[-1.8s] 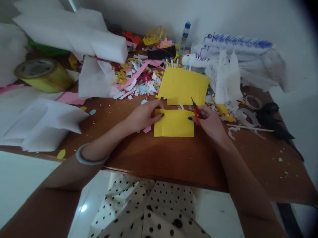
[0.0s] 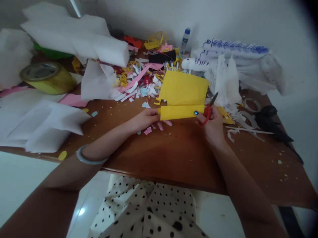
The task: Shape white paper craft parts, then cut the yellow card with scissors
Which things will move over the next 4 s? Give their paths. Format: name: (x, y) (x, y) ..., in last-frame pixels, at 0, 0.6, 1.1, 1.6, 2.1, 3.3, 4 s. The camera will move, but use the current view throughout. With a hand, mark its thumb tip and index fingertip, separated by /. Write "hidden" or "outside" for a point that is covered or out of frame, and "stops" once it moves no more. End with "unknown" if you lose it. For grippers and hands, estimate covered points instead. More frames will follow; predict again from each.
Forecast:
small yellow card piece: (182, 112) (178, 114) (176, 113) (178, 138) (166, 121) (160, 124) (159, 131)
red-handled scissors: (209, 109) (202, 116) (202, 114) (186, 125) (186, 122) (179, 130) (188, 121)
left hand: (168, 117)/(169, 121) (170, 119)/(169, 111) (166, 115)/(164, 118) (169, 124)/(166, 126) (165, 113)/(166, 116) (163, 111)/(159, 115) (169, 121)/(165, 124)
right hand: (197, 112)/(203, 109) (192, 115)/(200, 114) (194, 114)/(200, 112) (176, 136)/(183, 128) (178, 123)/(182, 121) (174, 129)/(172, 133) (177, 126)/(184, 122)

